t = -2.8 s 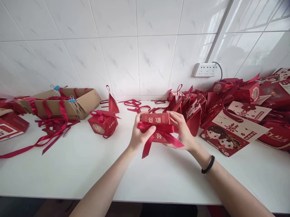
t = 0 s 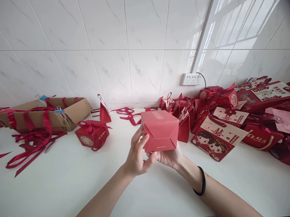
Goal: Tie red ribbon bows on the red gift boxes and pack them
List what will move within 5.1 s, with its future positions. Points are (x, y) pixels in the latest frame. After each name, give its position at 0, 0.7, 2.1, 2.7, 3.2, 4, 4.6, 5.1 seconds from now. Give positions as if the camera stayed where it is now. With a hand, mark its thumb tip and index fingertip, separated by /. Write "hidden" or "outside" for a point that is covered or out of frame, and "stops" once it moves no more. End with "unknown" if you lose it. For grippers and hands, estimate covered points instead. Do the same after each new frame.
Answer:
square red gift box with ribbon bow: (160, 130) (156, 129) (149, 133) (150, 133) (152, 132) (149, 133) stops
left hand: (153, 151)/(148, 134) (151, 144)/(141, 126) (149, 138)/(137, 125) (142, 136)/(136, 128) (147, 139)/(137, 121) (143, 135)/(135, 132) stops
right hand: (165, 129)/(149, 132) (165, 125)/(149, 127) (158, 128)/(145, 129) (159, 128)/(146, 129) (160, 127)/(148, 129) (159, 128)/(147, 130) stops

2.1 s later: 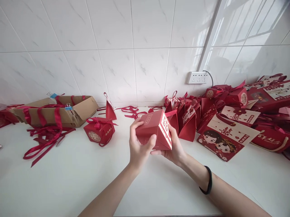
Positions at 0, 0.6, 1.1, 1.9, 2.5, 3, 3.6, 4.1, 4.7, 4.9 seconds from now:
left hand: (156, 134)/(143, 121) (149, 131)/(143, 125) (153, 134)/(144, 118) (150, 131)/(142, 128) (149, 132)/(141, 129) (148, 133)/(141, 129) (147, 131)/(141, 129) (147, 131)/(141, 129) (147, 130)/(141, 129) (139, 126)/(141, 128)

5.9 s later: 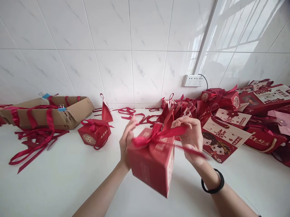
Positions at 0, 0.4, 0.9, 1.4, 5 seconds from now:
square red gift box with ribbon bow: (153, 159) (159, 168) (153, 161) (153, 138) hidden
left hand: (134, 132)/(142, 124) (146, 134)/(153, 131) (149, 137)/(148, 133) (127, 128)/(131, 131) unknown
right hand: (176, 149)/(172, 128) (170, 134)/(161, 127) (166, 172)/(146, 136) (153, 154)/(166, 118) unknown

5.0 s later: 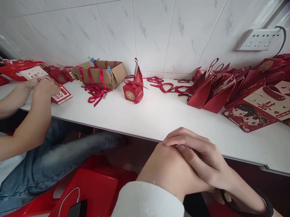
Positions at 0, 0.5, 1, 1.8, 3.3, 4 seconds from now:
right hand: (181, 146)/(165, 149) (185, 152)/(173, 152) (163, 166)/(160, 145) (173, 148)/(169, 132) (191, 111)/(194, 111) (185, 108)/(182, 112)

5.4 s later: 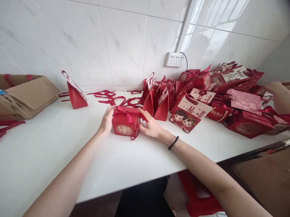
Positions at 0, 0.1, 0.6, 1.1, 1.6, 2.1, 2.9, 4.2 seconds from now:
hexagonal red gift box with gold emblem and bow: (126, 122) (127, 123) (130, 117) (129, 118) (124, 126) (129, 124) (134, 119) (135, 128)
left hand: (115, 107)/(117, 106) (116, 107)/(120, 107) (120, 109)/(124, 105) (112, 109)/(121, 104) (107, 107)/(112, 106) (116, 105)/(125, 110) (123, 112)/(126, 106) (149, 168)/(137, 180)
right hand: (138, 125)/(137, 108) (138, 126)/(138, 108) (135, 134)/(139, 103) (139, 131)/(141, 105) (136, 128)/(141, 125) (141, 118)/(146, 118) (151, 108)/(149, 116) (169, 184)/(151, 177)

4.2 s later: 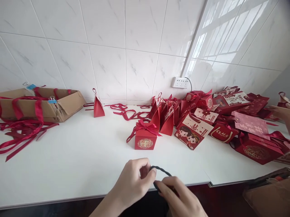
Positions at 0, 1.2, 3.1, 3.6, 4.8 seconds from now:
hexagonal red gift box with gold emblem and bow: (145, 136) (145, 137) (144, 129) (143, 134) (141, 132)
black hair band: (161, 179) (203, 158) stops
left hand: (155, 170)/(145, 180) (140, 127)/(139, 124) (145, 140)/(141, 144) (134, 125)/(133, 124) (142, 132)/(136, 122)
right hand: (172, 189)/(157, 180) (152, 124)/(150, 123) (153, 126)/(156, 130) (152, 129)/(155, 133) (151, 131)/(154, 134)

